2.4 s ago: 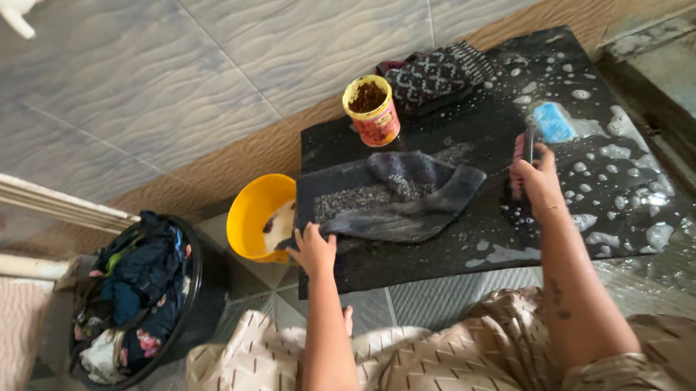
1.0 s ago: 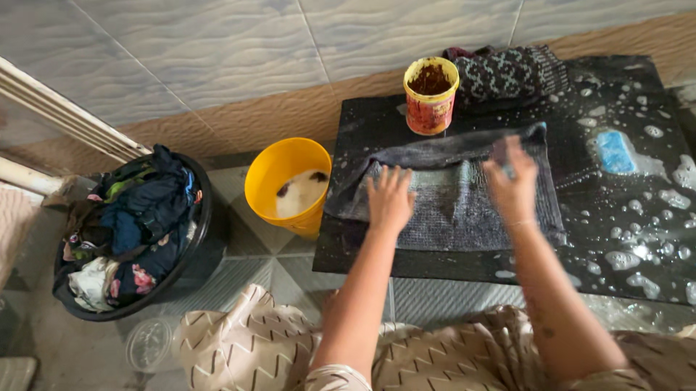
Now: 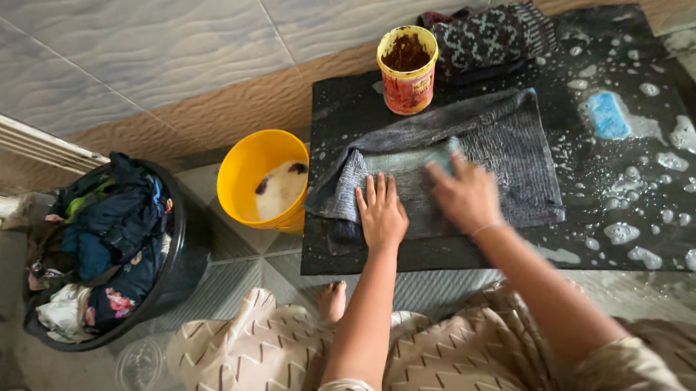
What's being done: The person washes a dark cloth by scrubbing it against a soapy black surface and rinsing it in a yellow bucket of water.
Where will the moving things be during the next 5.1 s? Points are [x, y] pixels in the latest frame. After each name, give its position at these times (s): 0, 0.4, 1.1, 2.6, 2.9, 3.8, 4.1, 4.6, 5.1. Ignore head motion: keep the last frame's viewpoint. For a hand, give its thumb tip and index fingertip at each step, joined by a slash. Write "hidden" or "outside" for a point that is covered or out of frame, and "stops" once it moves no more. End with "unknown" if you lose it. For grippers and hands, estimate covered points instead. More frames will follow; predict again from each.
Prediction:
dark grey knitted cloth: [440, 168] [436, 166] [445, 162] [449, 168] [444, 172] [456, 166] [450, 167] [460, 171] [460, 170]
oval teal scrub brush: [446, 165] [497, 141] [429, 175] [426, 207] [538, 167] [439, 155] [455, 137] [449, 189] [587, 178]
left hand: [397, 199]/[390, 178] [396, 198]/[389, 175] [395, 198]/[389, 174] [392, 201]/[391, 179] [392, 203]/[391, 182] [391, 200]/[392, 181] [393, 199]/[393, 180] [397, 199]/[397, 181] [413, 225]/[385, 179]
right hand: [440, 191]/[433, 167] [478, 155]/[479, 130] [421, 189]/[418, 160] [423, 228]/[409, 200] [511, 177]/[519, 140] [434, 170]/[435, 143] [445, 159]/[442, 126] [439, 204]/[435, 174] [567, 182]/[581, 151]

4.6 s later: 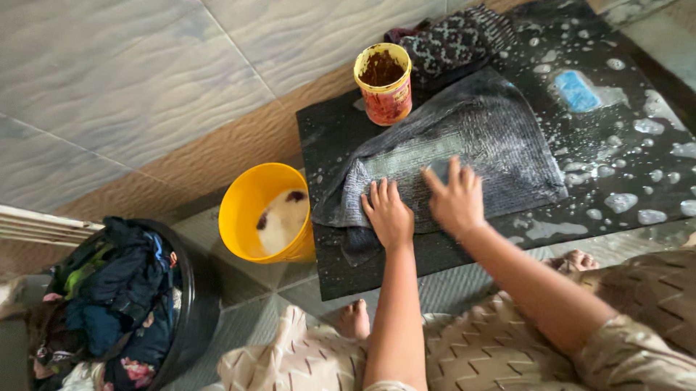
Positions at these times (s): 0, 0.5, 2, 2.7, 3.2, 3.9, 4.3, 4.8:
dark grey knitted cloth: [448, 161] [447, 160] [443, 160] [442, 157] [451, 154] stops
oval teal scrub brush: [442, 179] [558, 143] [476, 115] [550, 144] [436, 200] [468, 177] [591, 143] [616, 111]
left hand: [396, 199]/[392, 183] [416, 221]/[380, 183] [414, 233]/[365, 187] [410, 229]/[364, 184] [407, 223]/[367, 184] [404, 208]/[367, 181] stops
right hand: [436, 195]/[426, 168] [543, 150]/[547, 120] [464, 129]/[458, 103] [530, 154]/[533, 125] [434, 219]/[418, 197] [457, 192]/[451, 169] [573, 159]/[581, 131] [599, 123]/[609, 99]

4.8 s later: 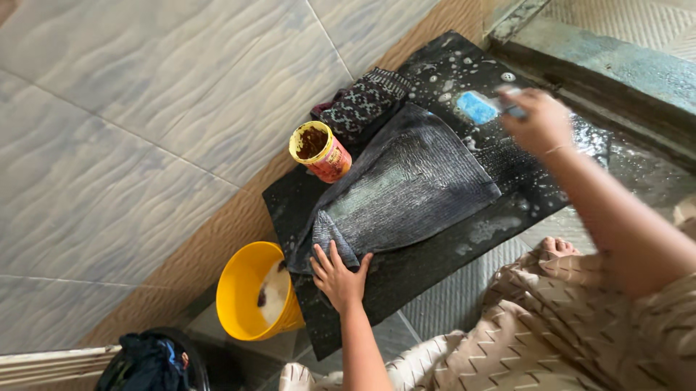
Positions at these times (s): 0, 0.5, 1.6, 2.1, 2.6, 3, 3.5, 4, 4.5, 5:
dark grey knitted cloth: [397, 187] [394, 184] [376, 196] [382, 193] [386, 190] [382, 182] [394, 178] [402, 172] [399, 172] [390, 173]
oval teal scrub brush: [513, 106] [415, 210] [468, 126] [389, 178] [363, 234] [473, 151] [438, 186] [373, 235] [411, 150] [426, 115]
left hand: [370, 254]/[330, 242] [375, 257]/[333, 246] [373, 254]/[328, 245] [372, 254]/[329, 243] [369, 252]/[327, 239] [373, 251]/[330, 240] [378, 247]/[336, 237] [374, 247]/[338, 232] [379, 241]/[336, 232] [377, 240]/[335, 232]
right hand: [505, 120]/[503, 99] [433, 207]/[418, 209] [458, 135]/[453, 102] [397, 196]/[376, 173] [361, 247]/[342, 227] [457, 160]/[458, 128] [440, 198]/[417, 182] [383, 254]/[360, 243] [417, 162]/[405, 143] [421, 134]/[406, 111]

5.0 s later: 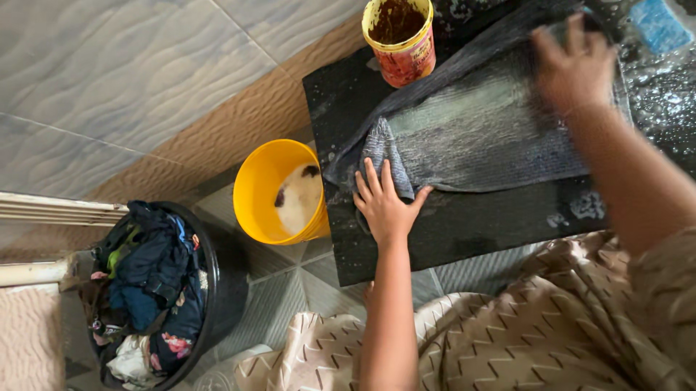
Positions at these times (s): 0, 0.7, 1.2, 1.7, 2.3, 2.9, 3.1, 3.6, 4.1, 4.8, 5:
dark grey knitted cloth: [478, 114] [481, 122] [513, 98] [585, 43] [467, 182] [457, 171] [457, 170] [445, 172] [446, 165] [444, 172] [453, 166]
oval teal scrub brush: [563, 46] [589, 128] [627, 103] [657, 108] [554, 111] [624, 66] [467, 157] [588, 93] [586, 86] [563, 103] [544, 112]
left hand: [429, 188]/[383, 162] [428, 198]/[384, 169] [424, 148]/[424, 151] [440, 70]/[464, 45] [414, 187]/[375, 167] [478, 235]/[410, 170] [474, 236]/[407, 172] [466, 235]/[401, 170] [466, 228]/[401, 166] [430, 219]/[392, 163] [424, 232]/[370, 179]
right hand: [540, 72]/[537, 30] [569, 144]/[569, 103] [598, 115]/[620, 77] [668, 94]/outside [538, 110]/[535, 94] [583, 85]/[590, 50] [468, 175]/[452, 155] [562, 106]/[566, 71] [564, 103]/[562, 64] [545, 123]/[543, 85] [520, 124]/[526, 87]

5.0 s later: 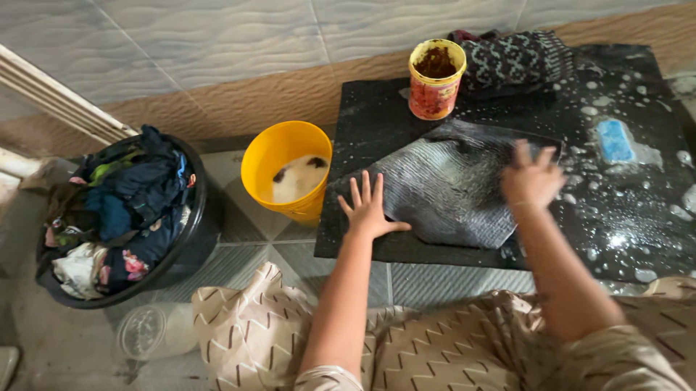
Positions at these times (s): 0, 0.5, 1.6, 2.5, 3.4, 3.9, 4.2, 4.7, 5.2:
dark grey knitted cloth: [448, 182] [456, 175] [456, 176] [461, 173] [476, 166] [483, 169] [483, 165] [483, 162] [494, 154]
oval teal scrub brush: [529, 163] [507, 141] [461, 176] [407, 202] [447, 163] [468, 162] [474, 184] [464, 187] [556, 168]
left hand: [408, 231]/[376, 174] [413, 220]/[377, 170] [406, 227]/[375, 170] [402, 229]/[376, 168] [414, 227]/[386, 165] [420, 221]/[389, 166] [423, 222]/[391, 164] [425, 217]/[392, 166] [467, 216]/[420, 177]
right hand: [508, 167]/[520, 139] [491, 155]/[493, 125] [452, 187]/[452, 165] [404, 215]/[394, 188] [442, 186]/[435, 157] [460, 169]/[464, 154] [466, 199]/[466, 171] [457, 199]/[457, 180] [541, 178]/[548, 150]

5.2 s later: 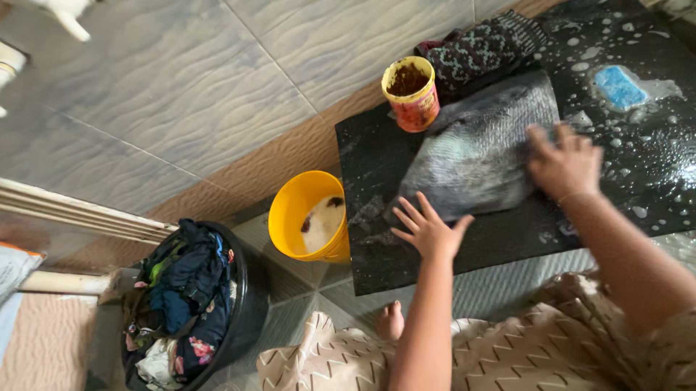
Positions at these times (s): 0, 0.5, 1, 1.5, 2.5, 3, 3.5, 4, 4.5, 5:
dark grey knitted cloth: [478, 150] [487, 153] [476, 149] [478, 144] [471, 153] [468, 152] [472, 155] [457, 152] [467, 150] [470, 149]
oval teal scrub brush: [549, 144] [437, 199] [549, 118] [458, 153] [568, 126] [483, 158] [419, 196] [545, 132] [434, 151] [420, 182]
left hand: [472, 218]/[415, 193] [459, 245]/[415, 203] [448, 236]/[382, 207] [444, 232]/[381, 201] [442, 233]/[378, 198] [437, 234]/[375, 198] [434, 234]/[377, 198] [429, 220]/[383, 198] [422, 215]/[397, 213] [419, 216]/[397, 211]
right hand: [537, 158]/[535, 129] [436, 216]/[420, 191] [525, 128]/[531, 97] [455, 167]/[444, 146] [549, 131]/[550, 102] [478, 170]/[466, 147] [418, 211]/[403, 188] [524, 140]/[529, 109] [438, 177]/[419, 155] [412, 196]/[402, 170]

